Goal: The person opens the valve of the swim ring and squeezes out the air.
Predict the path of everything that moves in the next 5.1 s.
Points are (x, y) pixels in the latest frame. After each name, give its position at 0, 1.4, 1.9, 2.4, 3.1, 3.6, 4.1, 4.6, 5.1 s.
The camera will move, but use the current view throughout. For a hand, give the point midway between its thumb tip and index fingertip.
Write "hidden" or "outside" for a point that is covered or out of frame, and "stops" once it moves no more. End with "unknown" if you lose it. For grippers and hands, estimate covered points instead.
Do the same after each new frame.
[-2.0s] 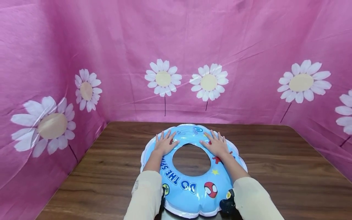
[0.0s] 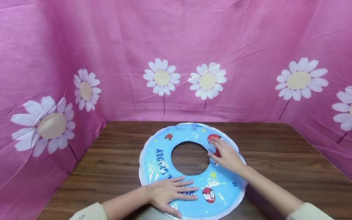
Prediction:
right hand: (212, 150) (215, 146) (216, 144) (217, 136) (207, 133) unknown

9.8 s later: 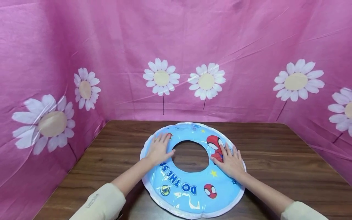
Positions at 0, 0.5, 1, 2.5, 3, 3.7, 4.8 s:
right hand: (221, 153) (222, 151) (218, 133) (210, 138) (210, 138) (207, 170) (217, 137)

